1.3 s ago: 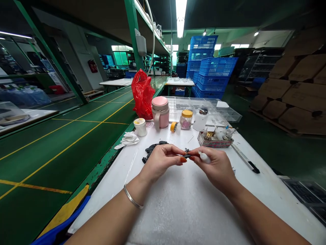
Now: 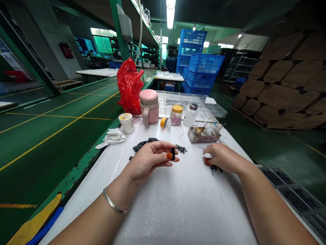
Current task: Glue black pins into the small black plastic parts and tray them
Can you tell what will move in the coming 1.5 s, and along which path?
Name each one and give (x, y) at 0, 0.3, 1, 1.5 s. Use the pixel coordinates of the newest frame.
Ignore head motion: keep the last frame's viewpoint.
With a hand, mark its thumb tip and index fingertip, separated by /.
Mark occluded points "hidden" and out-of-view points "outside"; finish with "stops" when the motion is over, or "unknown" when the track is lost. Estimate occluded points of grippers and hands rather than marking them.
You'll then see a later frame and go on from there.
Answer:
small white glue bottle: (208, 156) (208, 155) (207, 146) (199, 156)
right hand: (210, 163)/(208, 164) (208, 159)/(207, 161) (200, 152)/(199, 155) (187, 157)/(181, 151)

